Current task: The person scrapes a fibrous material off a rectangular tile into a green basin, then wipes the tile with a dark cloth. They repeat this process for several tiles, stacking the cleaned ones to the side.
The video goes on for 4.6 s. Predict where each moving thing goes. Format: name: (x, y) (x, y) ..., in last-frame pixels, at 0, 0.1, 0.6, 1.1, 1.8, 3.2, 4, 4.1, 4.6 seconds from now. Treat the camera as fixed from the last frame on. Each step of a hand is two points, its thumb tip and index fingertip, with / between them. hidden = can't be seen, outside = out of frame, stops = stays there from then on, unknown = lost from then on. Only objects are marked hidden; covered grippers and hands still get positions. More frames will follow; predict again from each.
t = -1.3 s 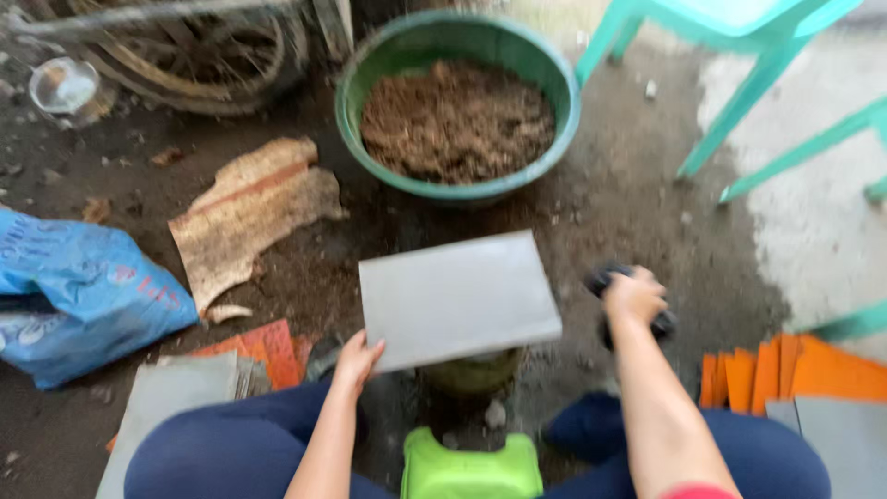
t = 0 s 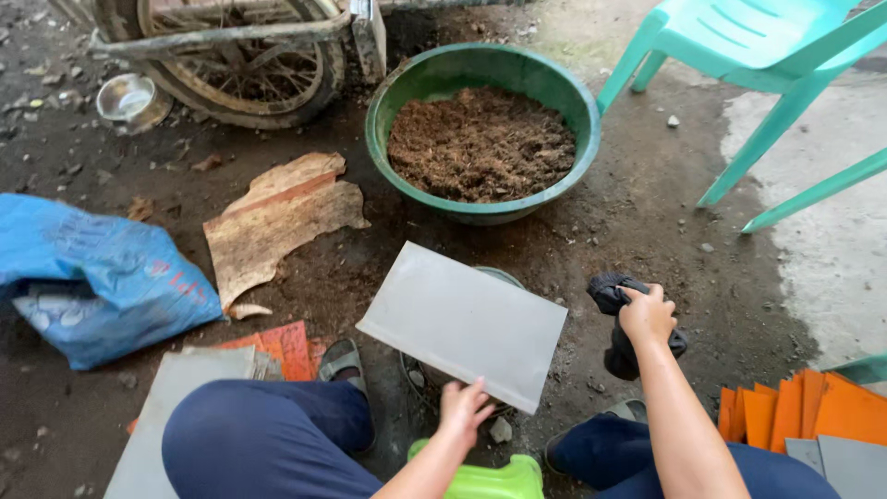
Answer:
gray rectangular tile: (463, 324) (463, 325) (479, 329) (485, 331) (478, 332) (462, 329) (471, 323) (474, 326) (468, 330)
dark cloth: (626, 322) (622, 322) (613, 305) (426, 333) (440, 342) (281, 191) (419, 329) (414, 337) (617, 302)
left hand: (480, 372)/(467, 369) (493, 372)/(485, 367) (406, 341)/(375, 334) (411, 360)/(410, 352) (398, 347)/(401, 349) (204, 178)/(235, 166) (409, 374)/(402, 371) (406, 383)/(399, 377) (401, 365)/(377, 352)
right hand: (628, 304)/(619, 283) (625, 305)/(616, 283) (617, 286)/(607, 263) (403, 346)/(397, 322) (433, 350)/(430, 330) (306, 219)/(294, 215) (403, 358)/(384, 350) (385, 373)/(369, 358) (594, 268)/(594, 251)

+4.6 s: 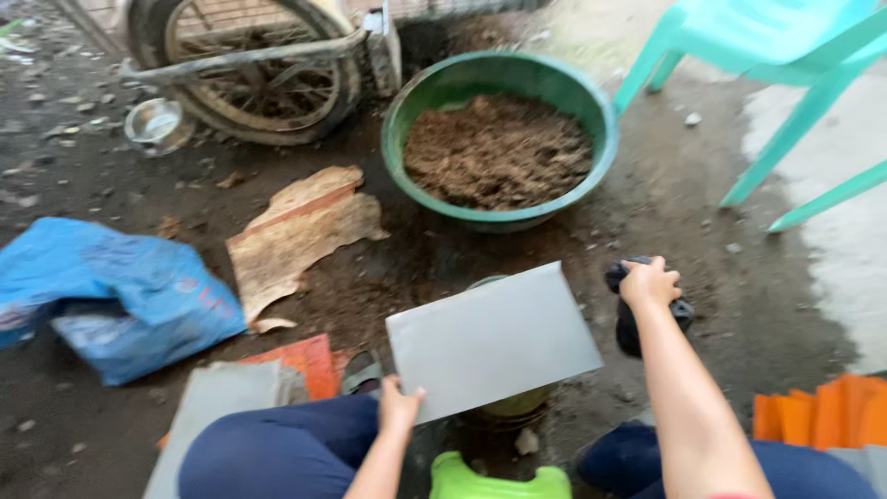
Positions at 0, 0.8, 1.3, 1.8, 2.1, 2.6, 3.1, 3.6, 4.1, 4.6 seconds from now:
gray rectangular tile: (492, 341) (480, 301) (520, 297) (506, 303) (492, 299) (511, 341) (518, 334) (503, 342) (595, 277) outside
dark cloth: (643, 308) (673, 313) (477, 281) (619, 292) (585, 374) (655, 346) (474, 333) (641, 323) (582, 391) (570, 312)
left hand: (425, 376)/(400, 364) (387, 278)/(390, 279) (403, 304)/(405, 304) (407, 304)/(407, 305) (397, 290)/(394, 289) (456, 433)/(473, 428) (446, 389)/(444, 386) (432, 375)/(431, 374) (491, 288)/(494, 280) (875, 310)/(831, 262)
right hand: (618, 273)/(617, 256) (672, 291)/(668, 260) (485, 305)/(461, 282) (648, 274)/(642, 251) (594, 338)/(578, 321) (680, 329)/(683, 303) (465, 371)/(452, 346) (618, 312)/(623, 308) (601, 329)/(616, 320) (579, 327)/(581, 310)

